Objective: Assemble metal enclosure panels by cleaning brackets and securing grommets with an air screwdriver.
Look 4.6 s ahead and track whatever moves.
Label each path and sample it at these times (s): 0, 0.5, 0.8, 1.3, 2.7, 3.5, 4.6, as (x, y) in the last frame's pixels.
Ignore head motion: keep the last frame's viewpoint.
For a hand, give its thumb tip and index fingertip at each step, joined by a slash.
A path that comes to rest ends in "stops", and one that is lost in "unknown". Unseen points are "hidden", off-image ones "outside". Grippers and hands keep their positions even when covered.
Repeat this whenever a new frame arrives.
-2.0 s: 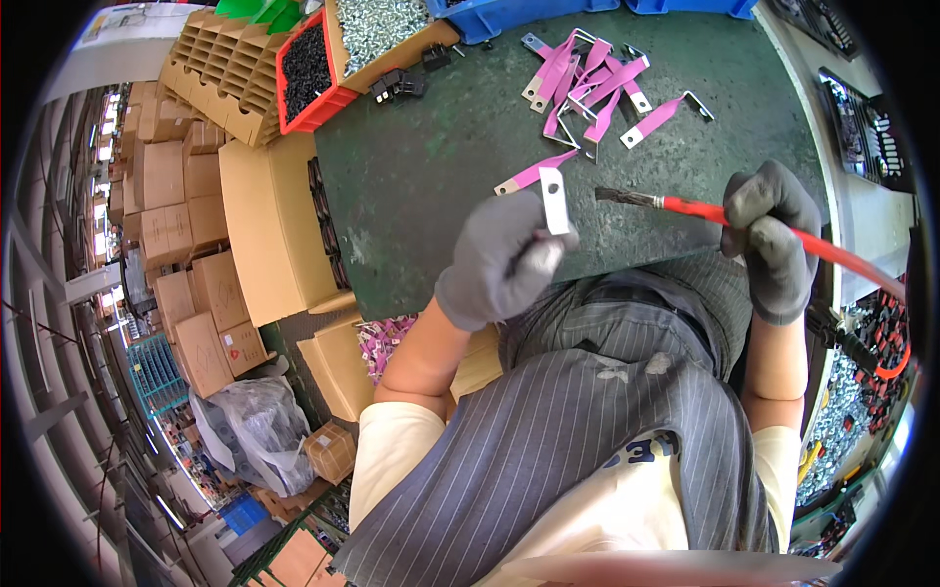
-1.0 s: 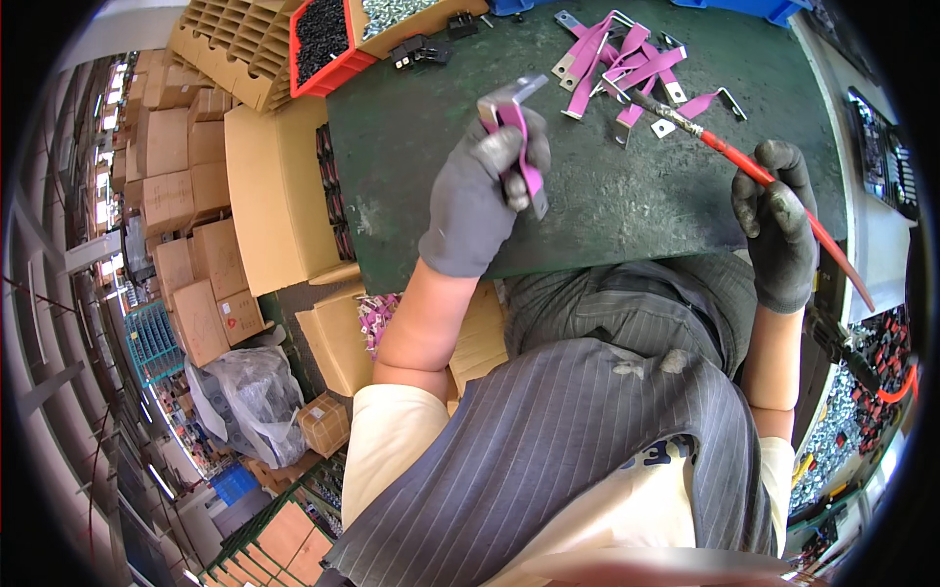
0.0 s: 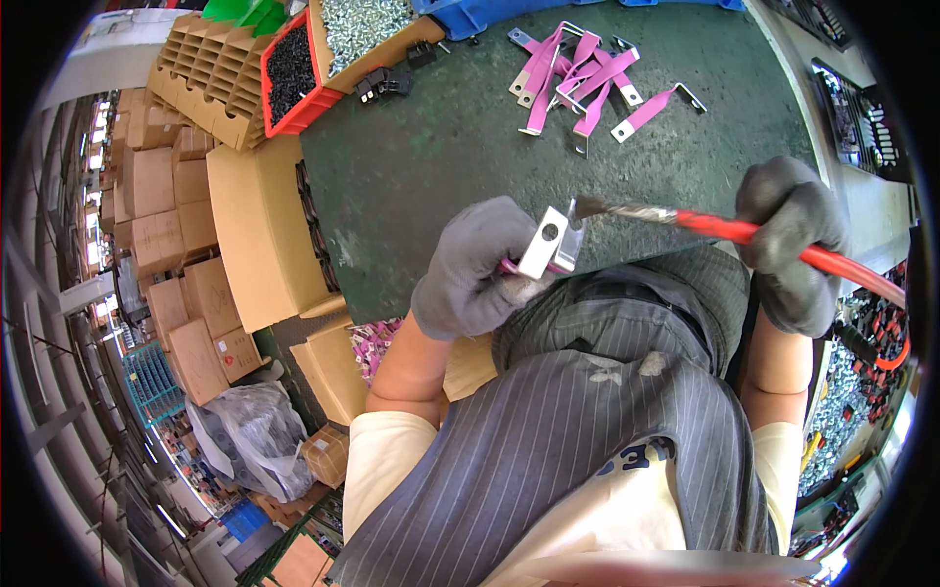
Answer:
red-handled brush: (734, 230) (739, 182) (738, 183) (741, 179) (723, 267) (739, 239) (757, 189)
bunch of pink metal brackets: (545, 247) (472, 73) (540, 91) (539, 153) (546, 211) (512, 151) (488, 69)
left hand: (553, 279)/(550, 258) (502, 84)/(496, 68) (534, 97)/(540, 73) (528, 161)/(543, 138) (564, 222)/(557, 203) (567, 175)/(543, 145) (496, 82)/(483, 60)
right hand: (765, 272)/(763, 253) (772, 201)/(757, 176) (771, 197)/(751, 174) (790, 188)/(755, 169) (786, 274)/(779, 262) (774, 246)/(764, 230) (789, 194)/(767, 182)

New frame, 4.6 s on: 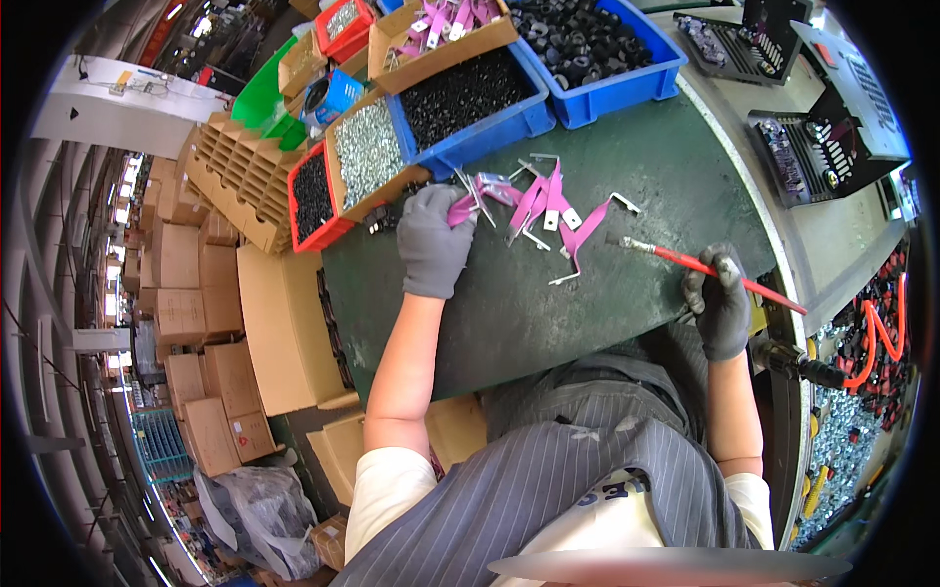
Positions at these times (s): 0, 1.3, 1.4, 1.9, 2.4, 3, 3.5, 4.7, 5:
red-handled brush: (699, 267) (635, 299) (629, 309) (649, 325) (608, 334) (651, 349) (654, 346) (659, 290) (651, 285)
bunch of pink metal brackets: (468, 203) (483, 299) (483, 301) (490, 305) (484, 301) (498, 322) (491, 319) (429, 251) (452, 198)
left hand: (475, 212)/(464, 195) (501, 310)/(495, 286) (504, 315)/(496, 290) (516, 314)/(499, 296) (511, 314)/(494, 271) (519, 332)/(501, 310) (515, 332)/(496, 311) (465, 254)/(446, 239) (470, 205)/(451, 203)
right hand: (729, 262)/(709, 257) (702, 300)/(692, 293) (686, 309)/(681, 307) (688, 337)/(692, 330) (655, 356)/(657, 336) (700, 365)/(708, 355) (706, 365)/(713, 350) (696, 296)/(688, 289) (682, 279)/(670, 276)

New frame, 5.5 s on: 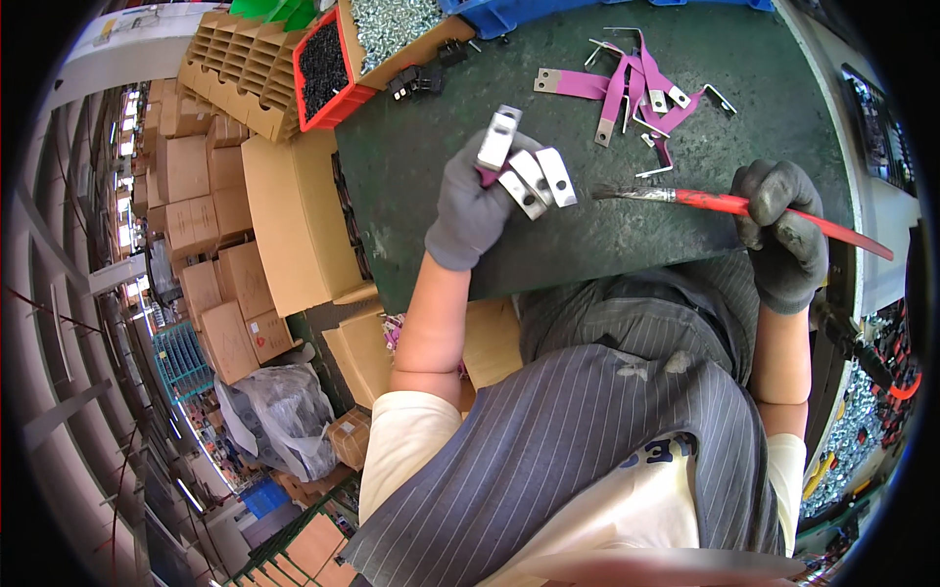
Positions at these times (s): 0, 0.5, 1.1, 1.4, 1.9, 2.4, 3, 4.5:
red-handled brush: (731, 204) (728, 245) (734, 272) (743, 273) (755, 230) (770, 171) (779, 190) (765, 212)
bunch of pink metal brackets: (517, 164) (543, 200) (550, 213) (545, 205) (530, 174) (594, 66) (565, 188) (554, 221)
left hand: (532, 164)/(535, 146) (568, 211)/(567, 185) (571, 220)/(569, 195) (568, 212)/(564, 186) (565, 187)/(545, 145) (614, 79)/(593, 64) (591, 205)/(593, 179) (583, 239)/(586, 198)
right hand: (794, 222)/(768, 207) (793, 263)/(773, 254) (802, 303)/(782, 281) (809, 312)/(790, 288) (812, 266)/(791, 246) (812, 199)/(791, 173) (823, 210)/(801, 179) (799, 233)/(792, 223)

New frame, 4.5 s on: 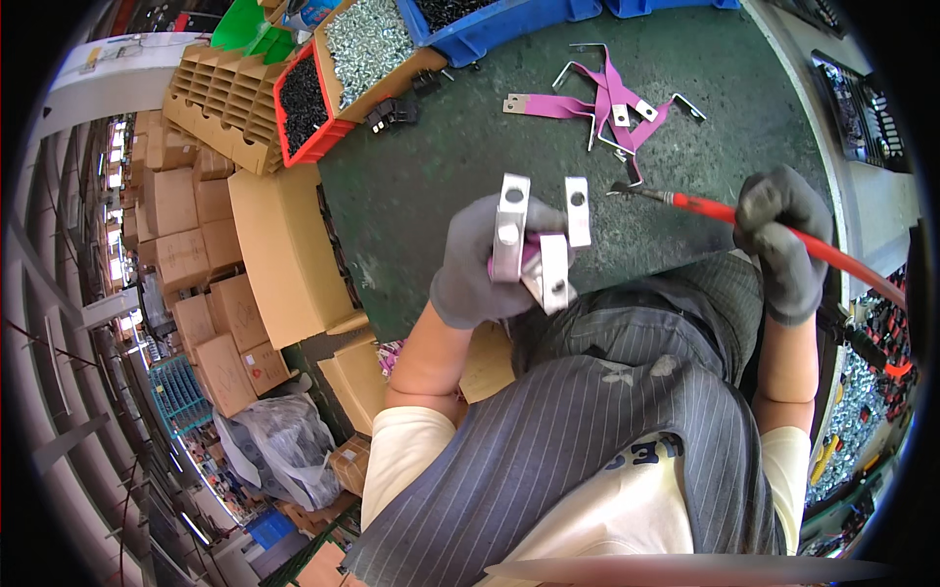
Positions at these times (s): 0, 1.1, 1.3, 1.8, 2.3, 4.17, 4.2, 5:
red-handled brush: (742, 217) (754, 185) (757, 187) (765, 197) (771, 223) (767, 176) (770, 178) (759, 123)
bunch of pink metal brackets: (535, 245) (621, 58) (607, 50) (559, 209) (552, 232) outside outside hidden
left hand: (564, 260)/(564, 220) (622, 80)/(591, 63) (618, 68)/(606, 45) (597, 237)/(586, 199) (583, 255)/(575, 226) outside outside (530, 144)/(523, 120)
right hand: (776, 235)/(770, 225) (782, 196)/(768, 179) (786, 196)/(771, 179) (824, 210)/(799, 195) (819, 261)/(798, 238) (793, 184)/(779, 170) (793, 184)/(778, 170) (801, 143)/(768, 110)

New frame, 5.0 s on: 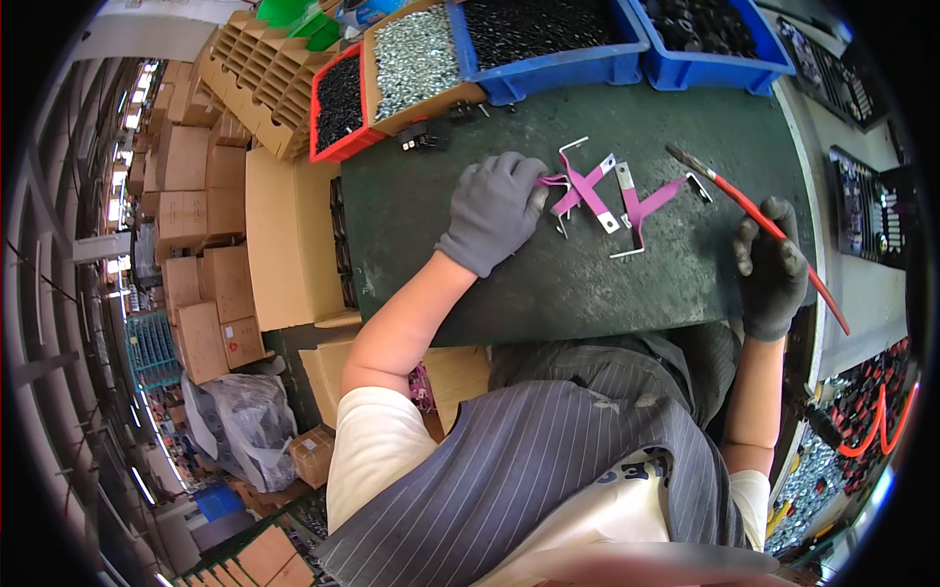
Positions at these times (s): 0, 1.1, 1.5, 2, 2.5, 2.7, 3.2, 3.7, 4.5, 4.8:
red-handled brush: (756, 214) outside outside outside (715, 199) (702, 320) (701, 379) (707, 356) (734, 302) (748, 297)
bunch of pink metal brackets: (555, 182) (568, 189) (569, 192) (568, 186) (515, 201) (543, 248) (562, 273) (564, 280) (544, 147) (552, 160)
left hand: (545, 193)/(544, 170) (561, 193)/(559, 170) (560, 192)/(558, 172) (560, 193)/(557, 170) (512, 206)/(512, 194) (536, 243)/(536, 231) (563, 280)/(554, 258) (572, 292)/(559, 262) (563, 156)/(534, 148) (563, 169)/(553, 158)
right hand: (792, 239)/(769, 203) outside outside outside (791, 202)/(752, 193) (794, 345)/(754, 329) (774, 431)/(734, 389) (774, 435)/(736, 386) (794, 312)/(757, 303) (814, 306)/(774, 296)

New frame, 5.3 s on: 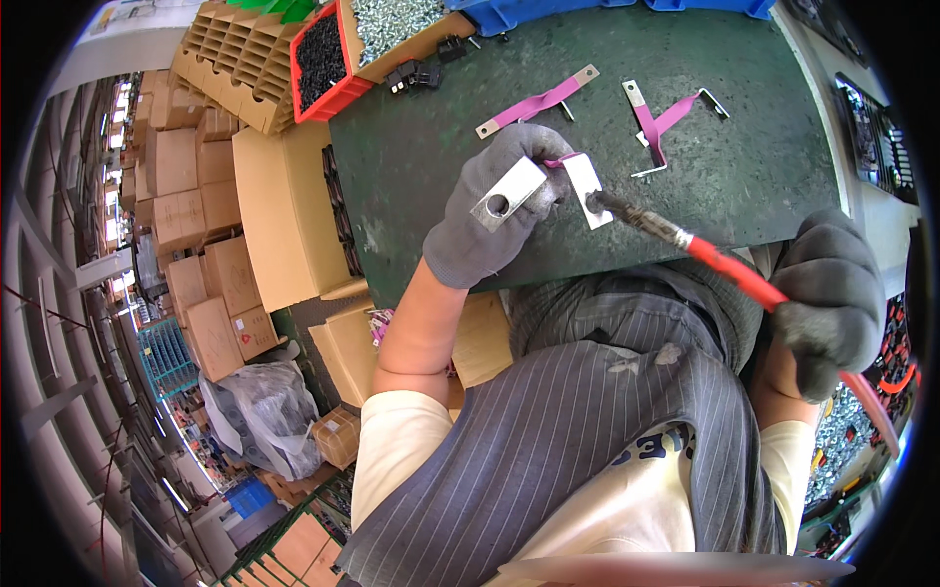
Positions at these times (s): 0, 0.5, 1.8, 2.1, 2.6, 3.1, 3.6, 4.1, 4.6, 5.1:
red-handled brush: (756, 288) (744, 323) (775, 204) (777, 197) (760, 213) (769, 225) (774, 183) (746, 277) (745, 300) (766, 294)
bunch of pink metal brackets: (546, 179) (550, 187) (546, 126) (543, 128) (533, 226) (534, 220) (531, 109) (534, 173) (544, 188) (569, 172)
left hand: (564, 180)/(560, 155) (564, 192)/(558, 168) (542, 110)/(568, 109) (558, 136)/(560, 107) (577, 234)/(577, 206) (570, 217)/(568, 189) (533, 124)/(528, 100) (569, 192)/(570, 169) (577, 210)/(577, 185) (594, 192)/(596, 168)
right hand: (783, 413)/(786, 319) (757, 438)/(769, 343) (841, 208)/(804, 201) (840, 211)/(802, 200) (850, 243)/(806, 244) (865, 247)/(815, 239) (840, 196)/(800, 194) (824, 381)/(781, 313) (816, 394)/(776, 325) (835, 368)/(791, 317)

